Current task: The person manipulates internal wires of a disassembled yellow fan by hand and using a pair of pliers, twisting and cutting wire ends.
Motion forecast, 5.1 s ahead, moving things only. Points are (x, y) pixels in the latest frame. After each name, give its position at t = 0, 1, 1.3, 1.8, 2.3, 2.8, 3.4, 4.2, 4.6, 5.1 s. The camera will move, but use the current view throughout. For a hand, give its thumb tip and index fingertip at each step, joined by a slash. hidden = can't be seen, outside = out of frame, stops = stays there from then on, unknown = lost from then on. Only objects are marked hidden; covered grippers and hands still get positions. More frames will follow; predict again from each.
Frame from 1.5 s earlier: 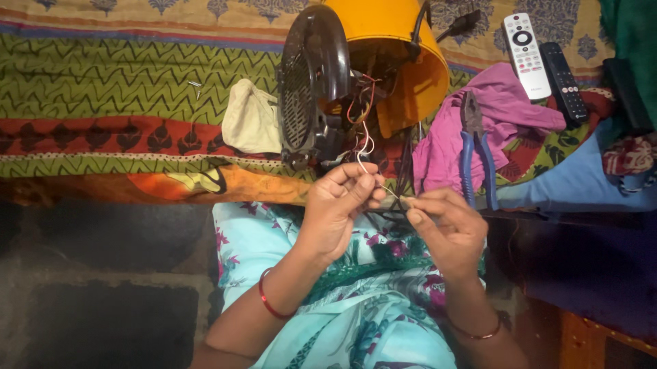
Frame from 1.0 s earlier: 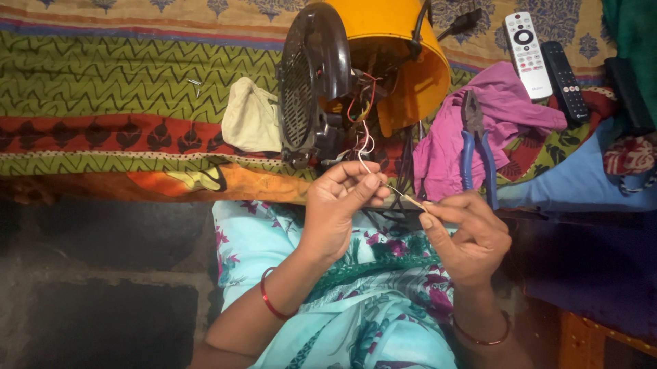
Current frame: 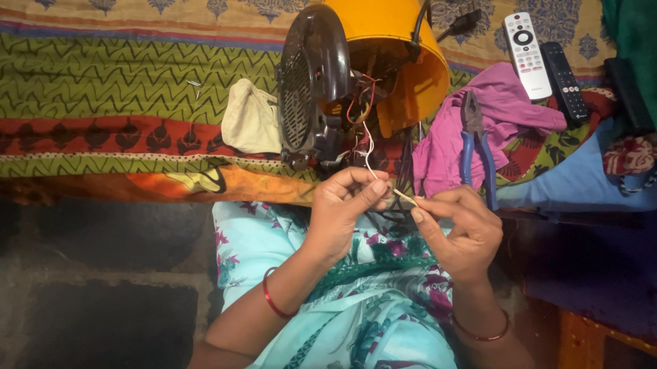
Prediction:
pale yellow wire sleeve: (412, 201) (408, 205) (412, 203) (411, 201) (411, 200) (410, 199) (421, 197) (428, 199) (421, 192) (422, 192)
left hand: (378, 184)/(383, 179) (383, 190)/(387, 184) (380, 191)/(387, 184) (382, 190)/(386, 183) (385, 188)/(389, 181) (383, 187)/(388, 179) (394, 189)/(396, 180) stops
right hand: (413, 209)/(421, 197) (408, 212)/(415, 199) (406, 204)/(415, 192) (404, 201)/(412, 193) (399, 196)/(408, 190) (400, 196)/(410, 190) (414, 192)/(422, 188) (411, 191)/(420, 186) (417, 189)/(417, 190) (417, 187)/(422, 186)

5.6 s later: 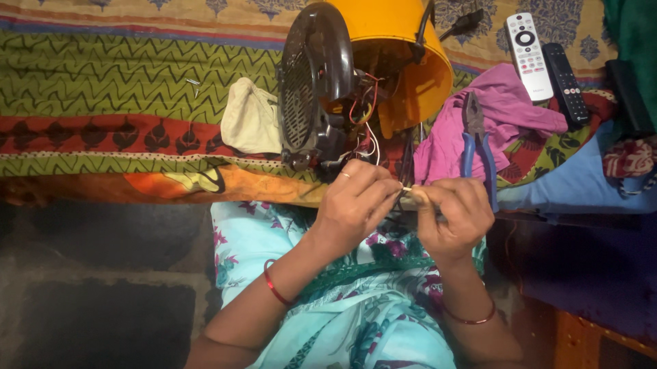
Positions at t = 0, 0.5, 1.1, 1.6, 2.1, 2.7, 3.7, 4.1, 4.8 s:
left hand: (396, 194)/(395, 184) (396, 200)/(398, 187) (397, 199)/(398, 189) (390, 194)/(395, 181) (392, 193)/(390, 188) (390, 189)/(394, 179) (383, 192)/(392, 185) (389, 190)/(392, 183) (382, 195)/(393, 187)
right hand: (415, 187)/(423, 187) (411, 191)/(419, 185) (408, 190)/(415, 190) (405, 192)/(412, 186) (404, 191)/(412, 186) (406, 191)/(415, 183) (401, 187)/(410, 184) (406, 188)/(414, 185) (408, 189)/(414, 185)

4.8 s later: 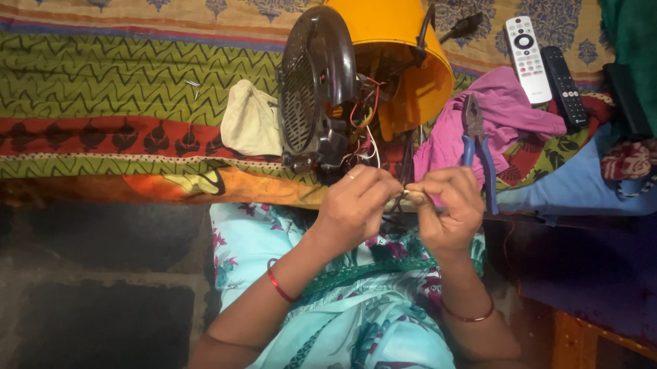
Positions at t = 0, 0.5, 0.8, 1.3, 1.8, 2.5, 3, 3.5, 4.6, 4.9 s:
left hand: (383, 195)/(394, 187) (390, 192)/(393, 188) (392, 192)/(391, 188) (396, 191)/(393, 188) stops

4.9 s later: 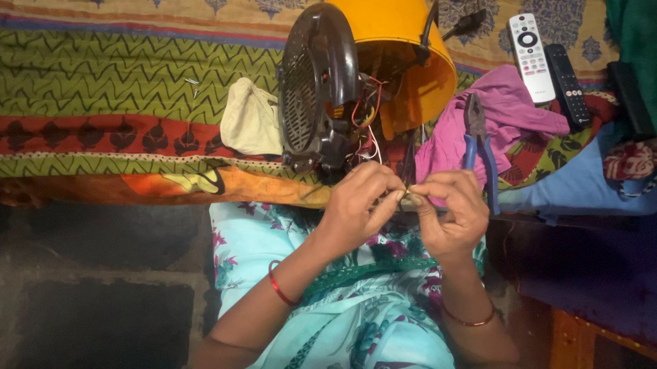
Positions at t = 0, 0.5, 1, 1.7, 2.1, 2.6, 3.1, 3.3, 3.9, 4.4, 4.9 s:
pale yellow wire sleeve: (421, 196) (420, 194) (425, 199) (428, 205) (430, 206) (429, 206) (431, 207) (433, 207) (431, 202) stops
left hand: (400, 194)/(396, 187) (396, 192)/(395, 184) (394, 191)/(392, 175) (399, 194)/(390, 184) (397, 195)/(390, 186) stops
right hand: (407, 191)/(418, 186) (408, 188)/(419, 187) (413, 192)/(430, 196) (408, 198)/(434, 199) (412, 197)/(436, 199) (410, 200)/(435, 199) (411, 198)/(436, 201) (411, 198)/(436, 201) (413, 198)/(439, 201) (408, 200)/(432, 200) (415, 198)/(438, 197)

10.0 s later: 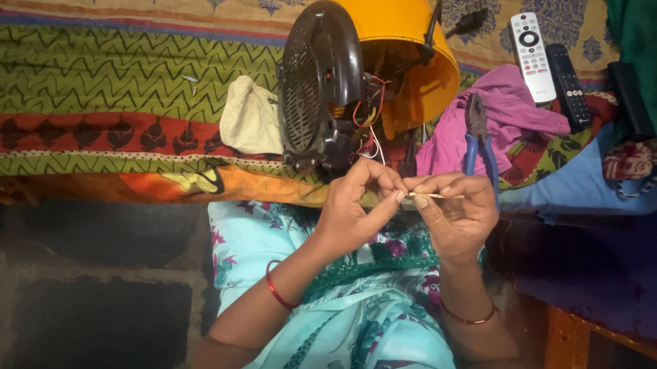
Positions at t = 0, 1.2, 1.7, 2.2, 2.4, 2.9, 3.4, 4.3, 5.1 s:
right hand: (420, 196)/(445, 190) (414, 199)/(437, 205) (416, 200)/(440, 206) (419, 201)/(447, 201) (418, 199)/(446, 200) (420, 198)/(447, 197) (419, 198)/(444, 195) (420, 198)/(447, 195) (416, 197)/(442, 200)

